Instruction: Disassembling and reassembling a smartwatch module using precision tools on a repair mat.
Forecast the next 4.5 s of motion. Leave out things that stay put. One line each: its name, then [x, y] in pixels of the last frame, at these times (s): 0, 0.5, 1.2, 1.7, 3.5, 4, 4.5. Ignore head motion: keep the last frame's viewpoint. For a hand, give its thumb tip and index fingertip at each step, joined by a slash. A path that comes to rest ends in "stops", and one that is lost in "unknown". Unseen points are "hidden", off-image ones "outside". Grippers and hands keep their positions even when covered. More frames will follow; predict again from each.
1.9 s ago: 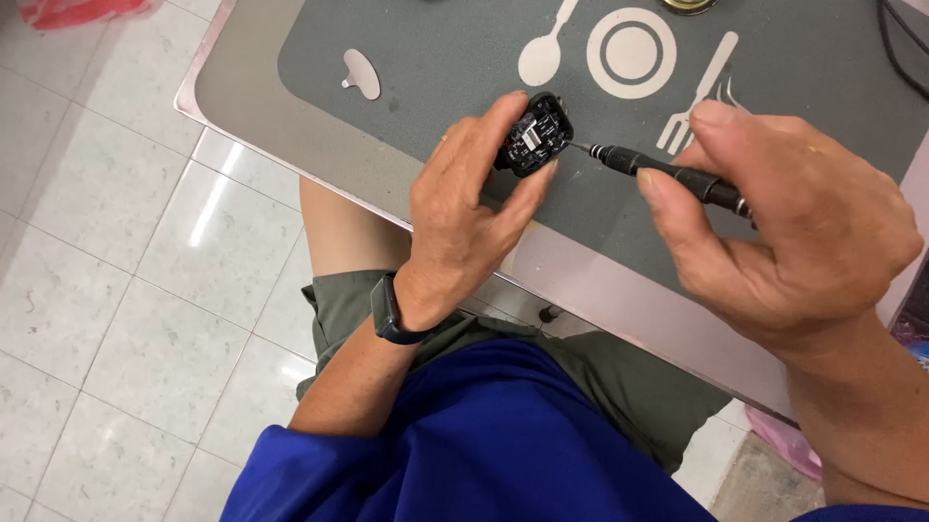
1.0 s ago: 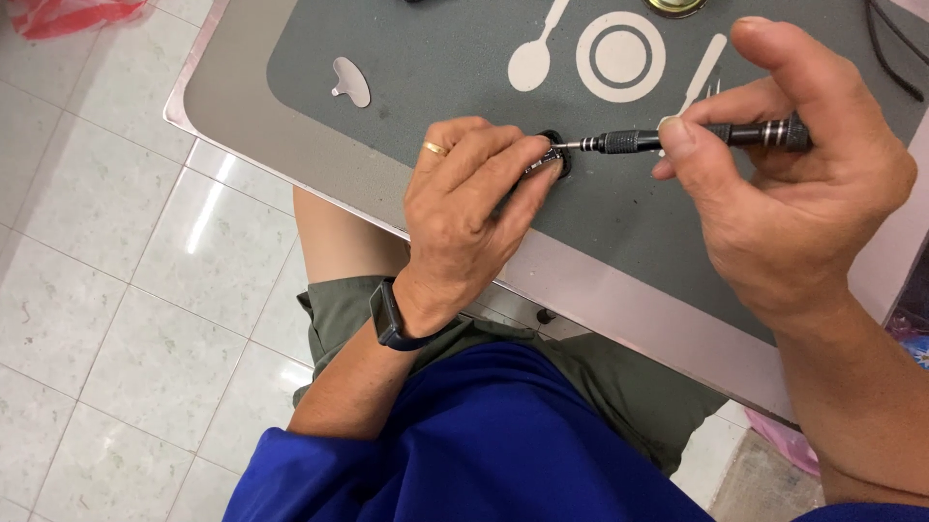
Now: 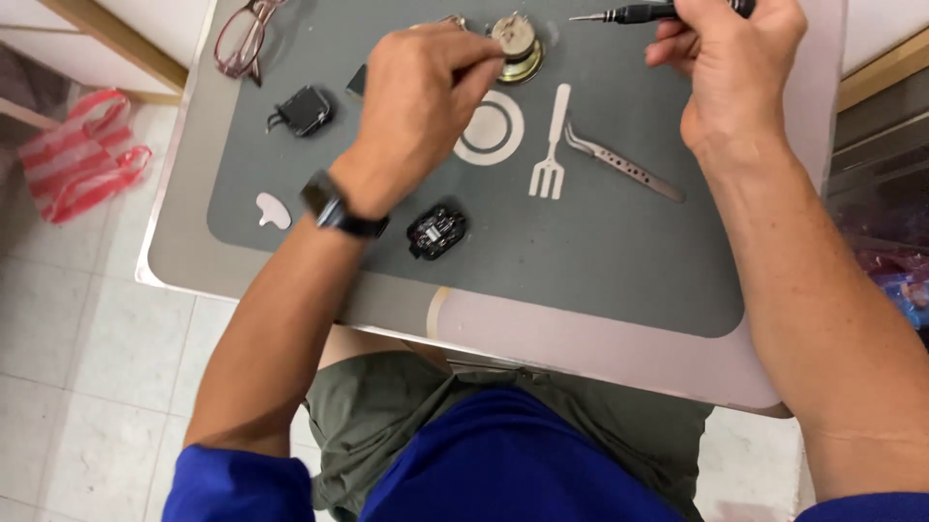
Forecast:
black precision screwdriver: [671, 10] [669, 20] [662, 17] [657, 16] hidden [669, 119] [663, 142]
left hand: [493, 60]/[493, 77] [491, 11]/[458, 30] [500, 24]/[480, 39] [499, 4]/[465, 0] [412, 130]/[403, 160] [508, 135]/[492, 145] [555, 165]/[549, 175]
right hand: [682, 1]/outside [673, 0]/outside [667, 4]/outside [666, 2]/[677, 4] unknown

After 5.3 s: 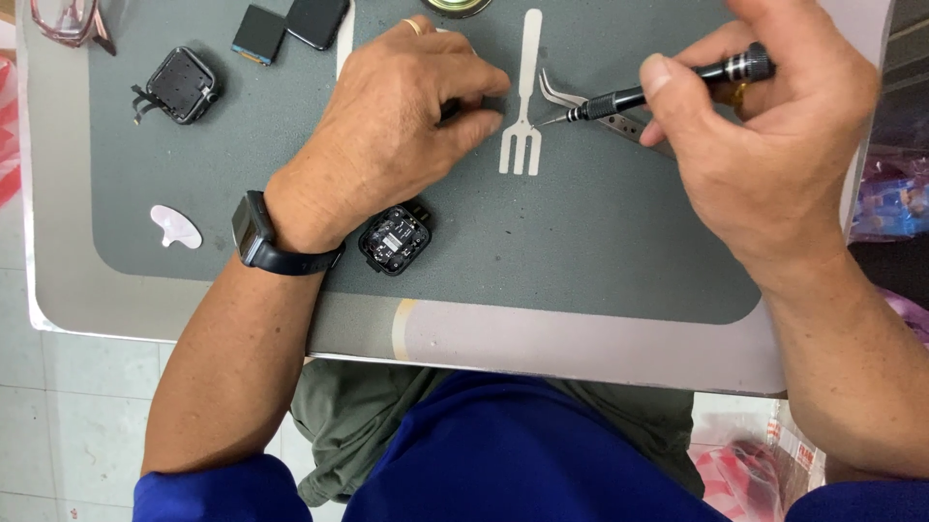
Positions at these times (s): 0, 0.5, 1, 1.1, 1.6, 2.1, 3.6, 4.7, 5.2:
black precision screwdriver: [656, 91] [671, 92] [705, 100] [707, 107] [698, 133] [624, 173] [702, 93] [681, 178] [630, 170]
left hand: [495, 113]/[497, 107] [536, 141]/[510, 133] [543, 131]/[535, 129] [549, 136]/[535, 132] [547, 130]/[531, 129] [527, 108]/[500, 136] [543, 127]/[546, 108] [538, 131]/[544, 110] [522, 106]/[522, 106]
right hand: [662, 60]/outside [683, 58]/outside [720, 61]/outside [724, 70]/outside [698, 96]/[787, 7] [630, 160]/[630, 153] [706, 61]/outside [647, 182]/[692, 135] [619, 161]/[666, 134]

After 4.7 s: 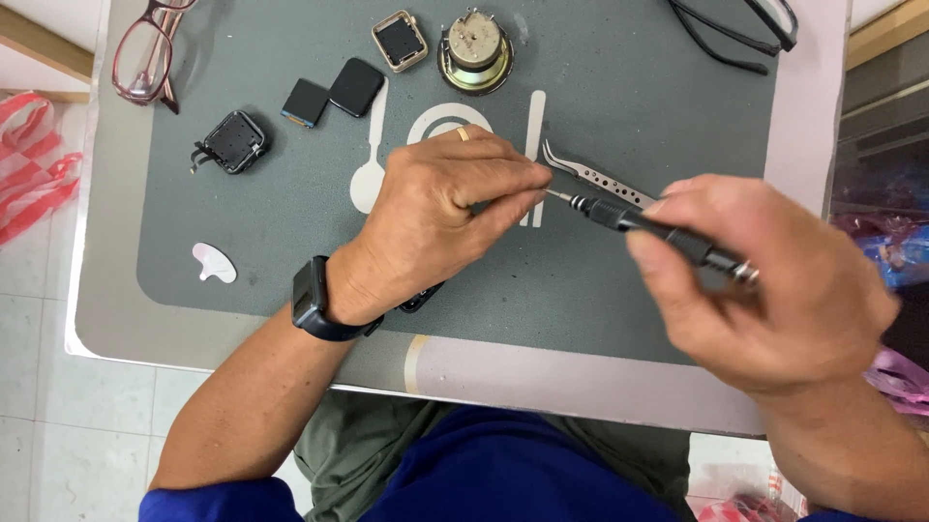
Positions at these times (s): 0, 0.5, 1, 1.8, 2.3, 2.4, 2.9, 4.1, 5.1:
black smartwatch module: [421, 299] [421, 299] [421, 299] [418, 286] [396, 294] [399, 295] [409, 280] [421, 286] [413, 284]
black precision screwdriver: [665, 233] [622, 226] [673, 159] [596, 247] [502, 296] [502, 297] [521, 290] [529, 283] [493, 285]
left hand: [544, 190]/[550, 174] [531, 169]/[531, 169] [492, 164]/[504, 134] [443, 293]/[404, 255] [413, 288]/[403, 259] [414, 287]/[404, 261] [424, 286]/[399, 238] [418, 283]/[426, 248] [438, 291]/[404, 248]
right hand: [637, 236]/[672, 200] [613, 218]/[649, 200] [681, 140]/[736, 73] [581, 224]/[610, 155] [483, 264]/[469, 254] [485, 264]/[473, 252] [503, 259]/[490, 239] [506, 271]/[505, 257] [473, 250]/[451, 255]

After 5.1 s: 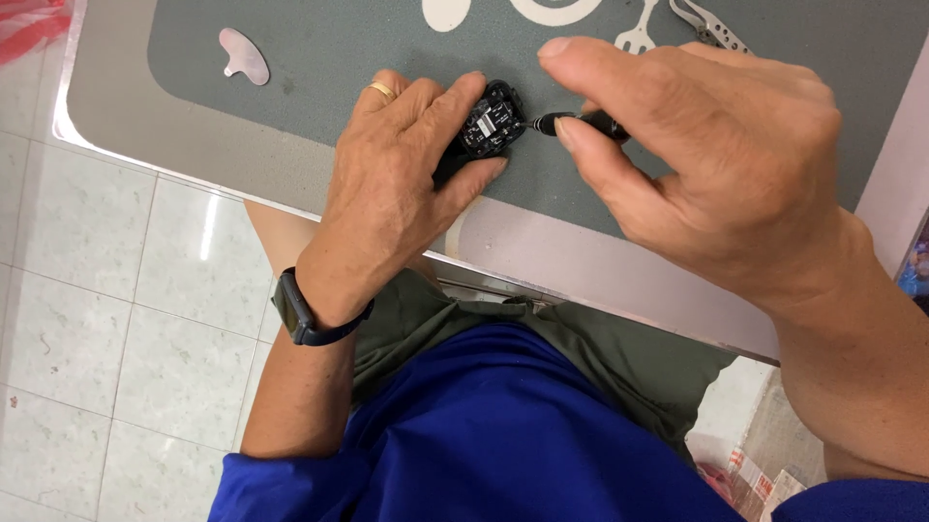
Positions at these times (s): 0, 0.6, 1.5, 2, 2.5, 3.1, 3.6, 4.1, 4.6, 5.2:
black precision screwdriver: [598, 126] [595, 123] [583, 107] [586, 102] [578, 122] [582, 117] [586, 123] [586, 116] [600, 109] [599, 116]
right hand: [580, 82]/[562, 68] [582, 81]/[562, 69] [539, 94]/[539, 39] [569, 111]/[536, 33] [557, 103]/[544, 81] [571, 120]/[536, 70] [557, 99]/[559, 91] [533, 88]/[561, 87] [568, 107]/[586, 57] [589, 103]/[581, 85]

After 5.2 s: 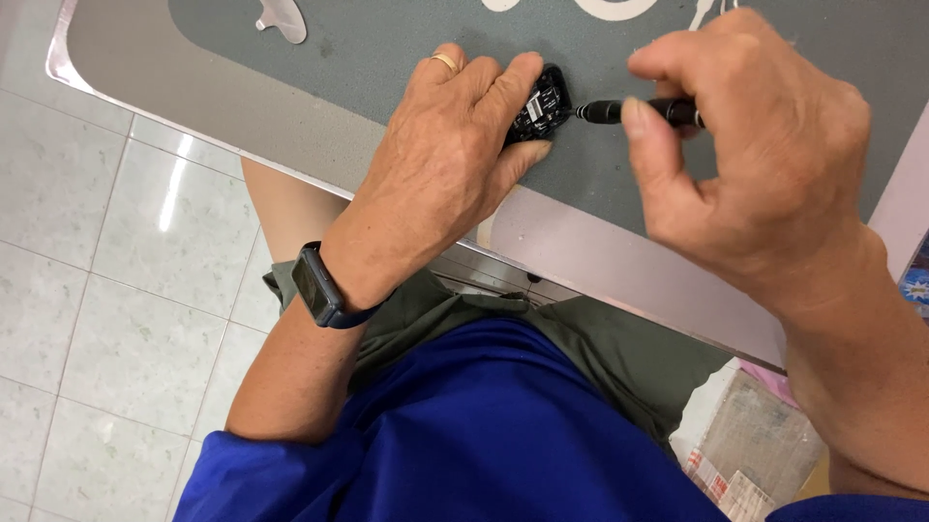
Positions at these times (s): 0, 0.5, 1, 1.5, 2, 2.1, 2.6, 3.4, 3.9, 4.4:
black precision screwdriver: [656, 112] [653, 124] [656, 117] [660, 107] [658, 110] [658, 110] [650, 109] [653, 116] [816, 54] [762, 61]
left hand: [541, 154]/[536, 66] [542, 147]/[532, 74] [543, 141]/[530, 73] [542, 144]/[530, 68] [541, 144]/[530, 68] [541, 143]/[528, 68] [543, 149]/[529, 69] [537, 144]/[529, 65] [547, 127]/[525, 49] [546, 129]/[516, 43]
right hand: [646, 98]/[644, 78] [652, 99]/[641, 69] [654, 87]/[637, 69] [639, 77]/[636, 67] [628, 79]/[643, 59] [626, 92]/[648, 38] [638, 109]/[640, 44] [609, 69]/[639, 66] outside outside

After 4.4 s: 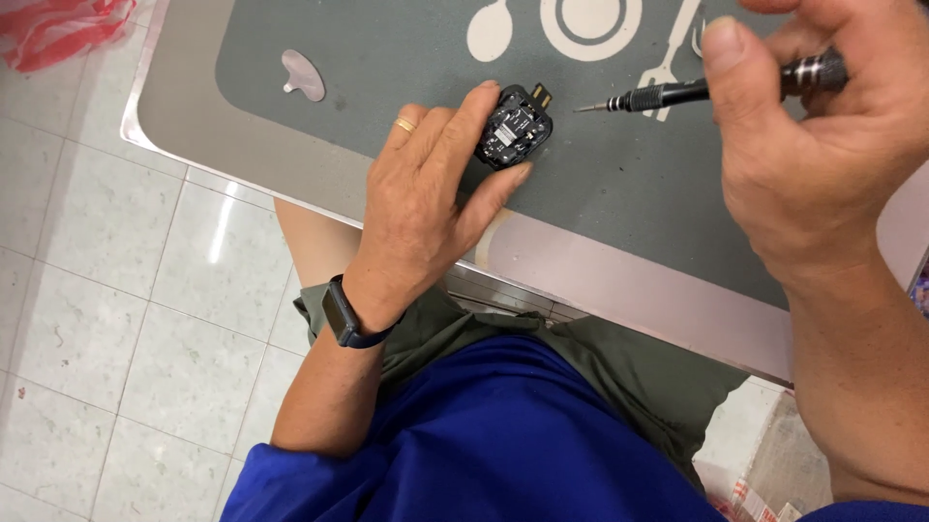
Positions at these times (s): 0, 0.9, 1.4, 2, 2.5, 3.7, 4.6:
black smartwatch module: [512, 130] [455, 103] [455, 112] [501, 118] [515, 141] stops
black precision screwdriver: [714, 88] [677, 104] [681, 97] [675, 103] [673, 137] [620, 140] [621, 149]
left hand: [522, 159]/[488, 89] [410, 113]/[474, 145] [409, 116]/[472, 156] [478, 155]/[494, 131] [513, 171]/[508, 90] [524, 167]/[505, 99] [527, 166]/[506, 104]
right hand: [726, 19]/[757, 16] [681, 49]/[705, 30] [687, 41]/[718, 13] [660, 82]/[682, 2] [647, 95]/[679, 43] [595, 104]/[614, 78] [582, 116]/[590, 102]

